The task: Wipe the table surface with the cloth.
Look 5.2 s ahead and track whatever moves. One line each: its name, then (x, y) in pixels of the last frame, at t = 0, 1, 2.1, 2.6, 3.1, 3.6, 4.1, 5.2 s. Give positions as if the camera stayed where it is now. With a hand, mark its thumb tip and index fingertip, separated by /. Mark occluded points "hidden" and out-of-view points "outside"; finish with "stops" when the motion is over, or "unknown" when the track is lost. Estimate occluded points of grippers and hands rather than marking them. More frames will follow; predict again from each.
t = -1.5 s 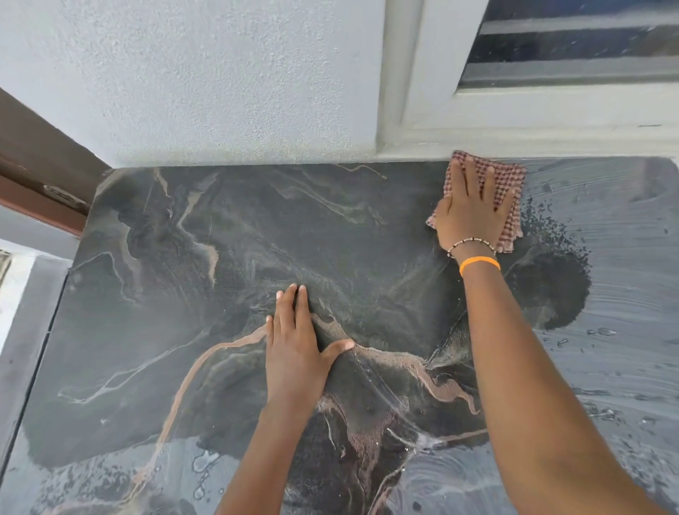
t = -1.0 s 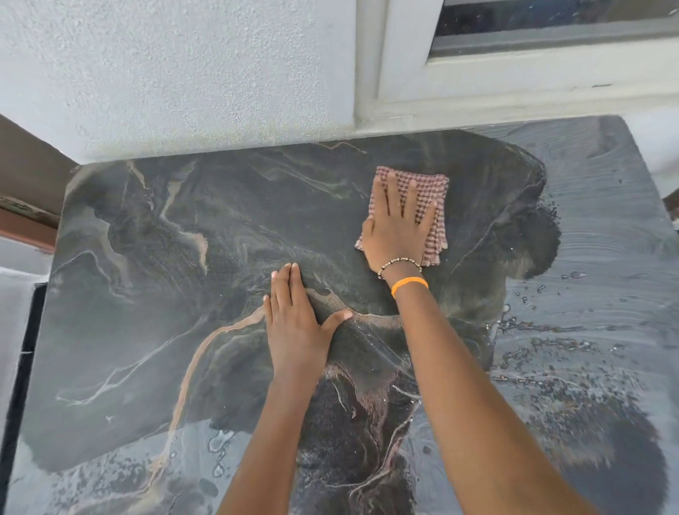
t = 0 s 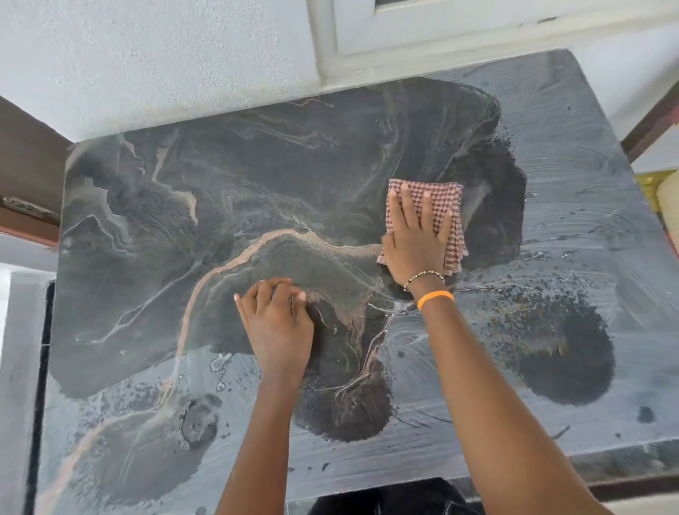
red checkered cloth: (424, 226) (529, 285) (585, 250) (569, 157) (520, 181) (579, 112) (459, 119) (602, 157)
left hand: (296, 299)/(298, 299) (354, 368)/(356, 354) (508, 279)/(471, 236) (511, 241)/(462, 197) (506, 242)/(459, 196) (504, 215)/(451, 169) (505, 213)/(452, 166) (506, 210)/(453, 170)
right hand: (389, 231)/(395, 192) (485, 284)/(500, 245) (542, 259)/(550, 218) (537, 168)/(533, 134) (490, 196)/(481, 160) (551, 115)/(552, 83) (431, 134)/(423, 98) (581, 153)/(587, 117)

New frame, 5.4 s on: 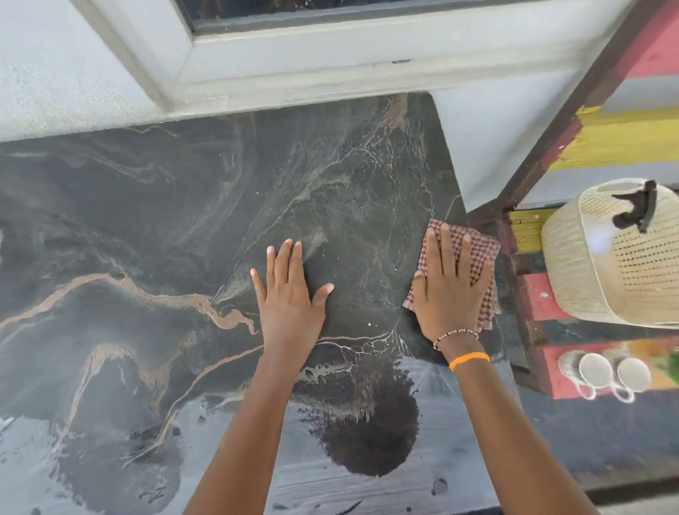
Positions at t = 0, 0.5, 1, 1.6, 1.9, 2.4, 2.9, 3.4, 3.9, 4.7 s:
red checkered cloth: (454, 274) (245, 340) (472, 366) (252, 382) (129, 416) (225, 438) (74, 426) outside outside outside
left hand: (326, 277)/(294, 239) (188, 420)/(182, 368) (242, 438)/(212, 396) (139, 484)/(109, 446) outside/(32, 510) outside outside outside outside outside
right hand: (422, 274)/(434, 233) (217, 375)/(201, 331) (438, 365)/(450, 323) (214, 396)/(217, 347) (102, 454)/(76, 412) (197, 451)/(185, 407) (35, 449)/(30, 399) outside outside outside

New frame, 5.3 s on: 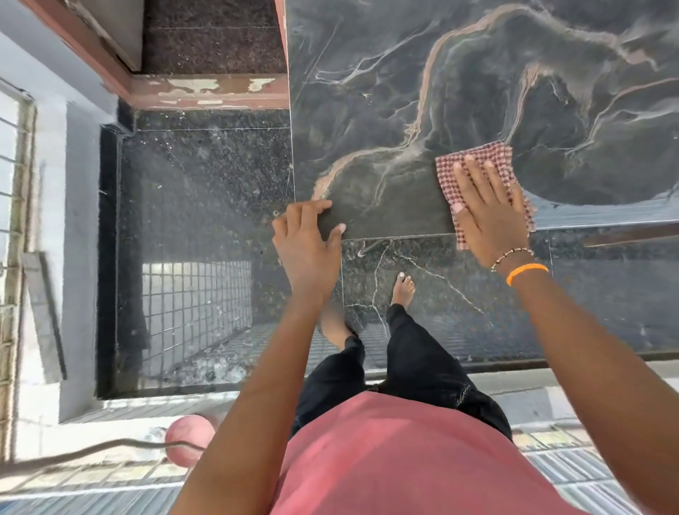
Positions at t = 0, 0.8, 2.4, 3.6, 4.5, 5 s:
red checkered cloth: (483, 193) (462, 205) outside outside outside outside
left hand: (341, 226)/(326, 206) (434, 248)/(420, 208) outside outside outside outside
right hand: (461, 205)/(458, 170) (447, 232)/(431, 199) outside outside outside outside

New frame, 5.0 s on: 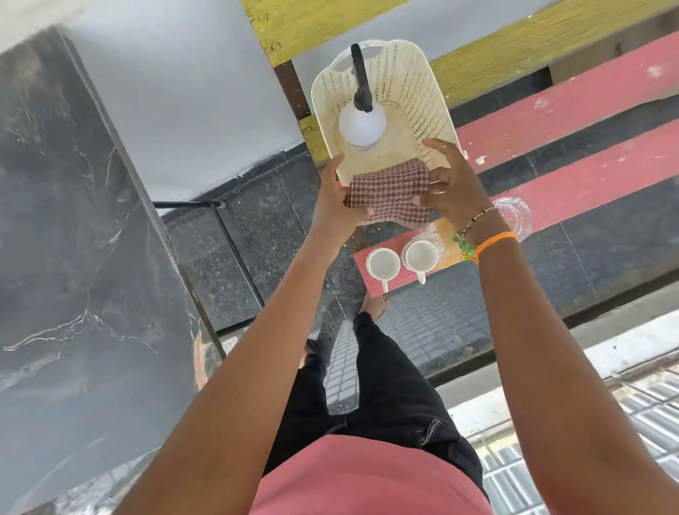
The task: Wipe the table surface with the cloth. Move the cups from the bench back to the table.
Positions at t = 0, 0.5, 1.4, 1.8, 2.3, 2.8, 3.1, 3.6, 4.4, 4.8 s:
red checkered cloth: (389, 193) (398, 156) (388, 172) (389, 178) stops
stack of white cups: (383, 264) (383, 264) (383, 264) (383, 264) (383, 264) (372, 261) (326, 275) (29, 415) outside outside
stack of white cups: (420, 256) (420, 256) (420, 256) (420, 256) (420, 256) (407, 273) (366, 282) (94, 387) outside outside
left hand: (372, 213)/(349, 167) (365, 165)/(370, 147) (382, 174)/(381, 170) (359, 255)/(364, 253) (382, 300)/(386, 294) (369, 276)/(378, 282) (326, 290)/(336, 306) (81, 399)/(92, 435) outside outside
right hand: (414, 202)/(418, 153) (421, 155)/(414, 139) (412, 149)/(411, 162) (447, 282)/(441, 284) (417, 284)/(415, 280) (412, 282)/(412, 299) (370, 296)/(369, 314) (145, 373)/(130, 418) outside outside

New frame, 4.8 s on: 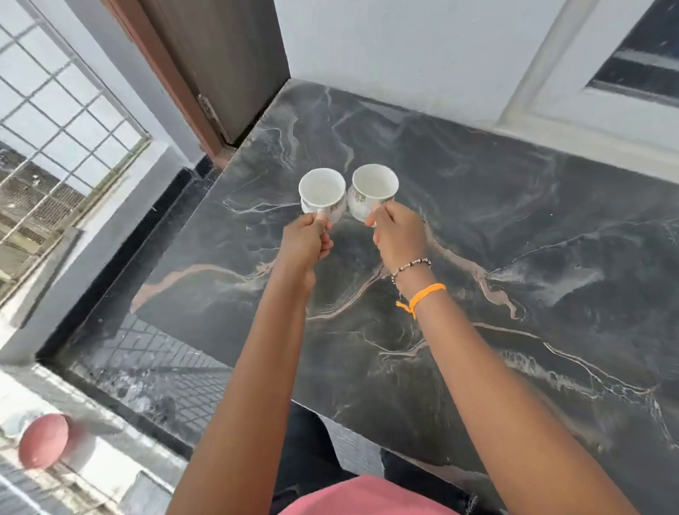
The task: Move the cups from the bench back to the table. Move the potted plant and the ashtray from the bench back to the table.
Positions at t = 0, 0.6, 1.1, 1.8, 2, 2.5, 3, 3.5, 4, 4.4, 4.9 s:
stack of white cups: (323, 193) (267, 83) (263, 68) (311, 113) hidden hidden hidden hidden hidden hidden hidden
stack of white cups: (373, 190) (302, 91) (294, 78) (340, 119) hidden hidden hidden hidden hidden hidden hidden
left hand: (322, 213)/(328, 226) (281, 117)/(282, 122) (282, 105)/(284, 110) (465, 284)/(471, 290) (604, 412)/(621, 426) outside outside outside outside outside outside
right hand: (376, 209)/(369, 228) (319, 121)/(307, 128) (315, 110)/(307, 120) (498, 297)/(490, 298) (647, 439)/(647, 441) outside outside outside outside outside outside

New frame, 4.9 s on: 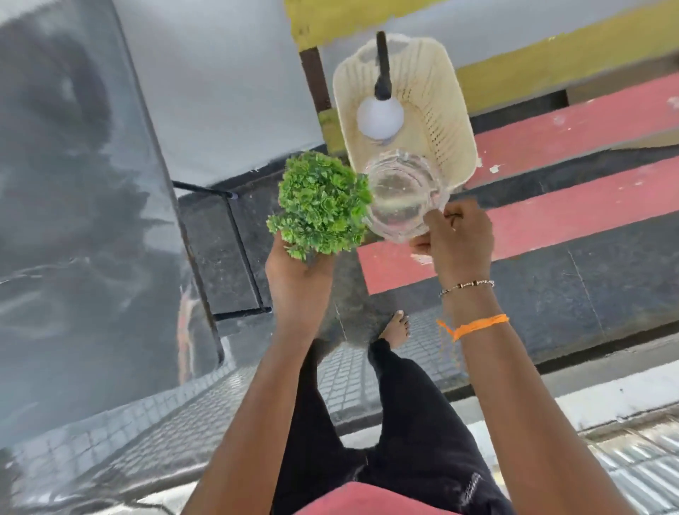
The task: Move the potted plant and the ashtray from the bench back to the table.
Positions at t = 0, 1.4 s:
small green potted plant: (320, 206) outside
clear glass ashtray: (402, 196) (57, 35)
left hand: (333, 239)/(322, 222) outside
right hand: (430, 216)/(437, 219) (84, 17)/(86, 28)

